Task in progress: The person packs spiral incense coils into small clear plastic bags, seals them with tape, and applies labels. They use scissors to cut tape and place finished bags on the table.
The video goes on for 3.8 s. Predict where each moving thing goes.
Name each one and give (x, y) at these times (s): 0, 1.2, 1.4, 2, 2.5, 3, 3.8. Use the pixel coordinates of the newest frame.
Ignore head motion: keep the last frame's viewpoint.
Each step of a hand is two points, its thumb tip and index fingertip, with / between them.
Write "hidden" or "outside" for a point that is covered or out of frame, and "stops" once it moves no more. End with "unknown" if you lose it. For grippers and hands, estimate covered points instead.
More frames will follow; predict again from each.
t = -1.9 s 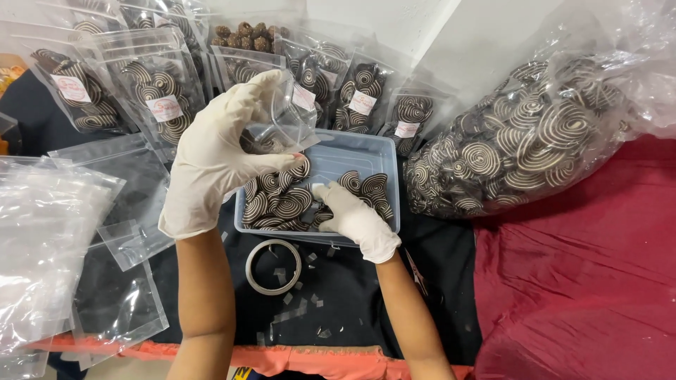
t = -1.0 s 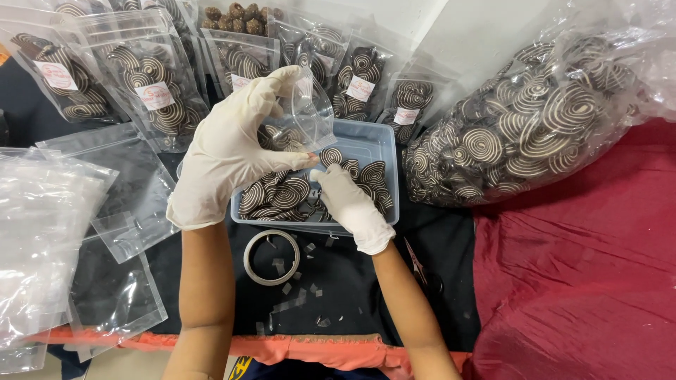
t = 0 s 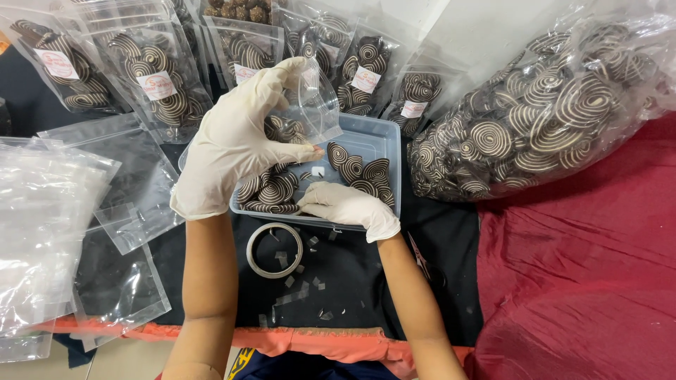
small clear zip bag of spiral coils: (301, 114) (323, 122) (324, 123) (332, 133) (345, 158) (363, 164) (374, 160)
small stack of dark spiral coils: hidden (347, 213) (350, 213) (355, 204) (399, 157) (399, 163) hidden
left hand: (320, 156)/(299, 61) (336, 167)/(331, 76) (337, 166)/(331, 78) (338, 170)/(344, 90) (339, 191)/(363, 123) (358, 200)/(379, 128) (376, 196)/(393, 111)
right hand: (303, 209)/(296, 213) (346, 228)/(329, 219) (350, 233)/(331, 220) (352, 216)/(342, 211) (391, 166)/(390, 150) (382, 167)/(375, 141) (415, 150)/(411, 136)

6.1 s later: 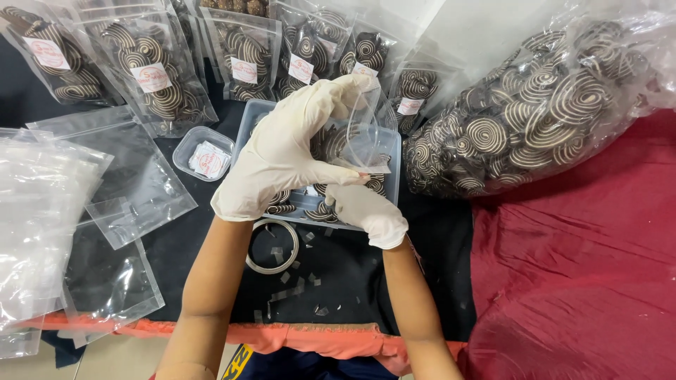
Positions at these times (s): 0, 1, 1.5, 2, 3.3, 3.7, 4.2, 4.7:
small clear zip bag of spiral coils: (354, 135) (333, 119) (330, 122) (332, 125) (347, 131) (354, 124) (358, 120) (356, 134)
small stack of dark spiral coils: (321, 213) (329, 212) (334, 211) (353, 188) (389, 117) hidden hidden hidden
left hand: (373, 176)/(367, 80) (352, 167)/(342, 62) (339, 162)/(331, 76) (340, 167)/(339, 81) (365, 170)/(356, 90) (375, 169)/(361, 78) (384, 168)/(365, 68) (385, 168)/(384, 86)
right hand: (345, 208)/(334, 207) (318, 227)/(325, 225) (329, 239)/(324, 216) (342, 170)/(338, 180) (383, 113)/(362, 111) (380, 107)/(374, 89) (386, 101)/(392, 71) (366, 156)/(354, 131)

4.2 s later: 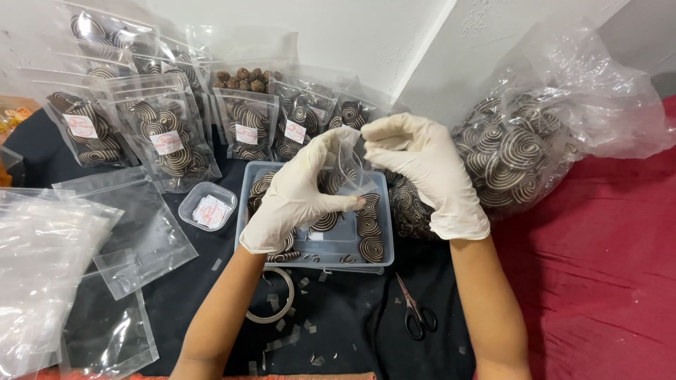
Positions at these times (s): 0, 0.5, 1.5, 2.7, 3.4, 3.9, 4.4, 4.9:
small clear zip bag of spiral coils: (342, 169) (341, 179) (239, 167) (337, 206) (348, 205) (368, 197) (362, 214) (357, 218)
dark spiral coil with white stripes: hidden hidden (333, 189) (369, 192) (369, 199) (373, 186) (371, 204) (364, 206)
left hand: (366, 207)/(346, 128) (366, 206)/(360, 141) (260, 170)/(265, 148) (355, 224)/(358, 203) (363, 213)/(371, 190) (391, 187)/(393, 158) (392, 185)/(388, 171) (379, 187)/(374, 178)
right hand: (363, 152)/(367, 130) (350, 198)/(340, 178) (323, 192)/(317, 184) (376, 181)/(387, 169) (395, 181)/(376, 176) (387, 176)/(392, 160) (389, 183)/(389, 176) (383, 182)/(382, 175)

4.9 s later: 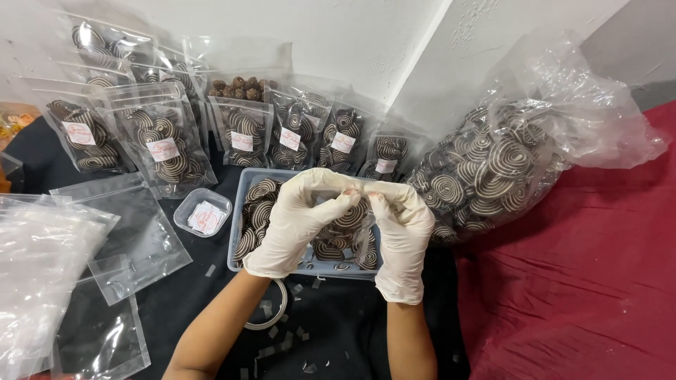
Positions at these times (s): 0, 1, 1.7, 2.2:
small clear zip bag of spiral coils: (344, 227) (346, 243) (342, 247) (355, 230)
dark spiral coil with white stripes: (351, 215) (358, 232) (353, 234) (366, 224)
left hand: (364, 196)/(360, 187) (365, 219)/(360, 208) (368, 214)/(364, 202) (346, 198)/(345, 191)
right hand: (372, 191)/(371, 184) (360, 209)/(365, 202) (364, 203)/(366, 199) (380, 197)/(378, 194)

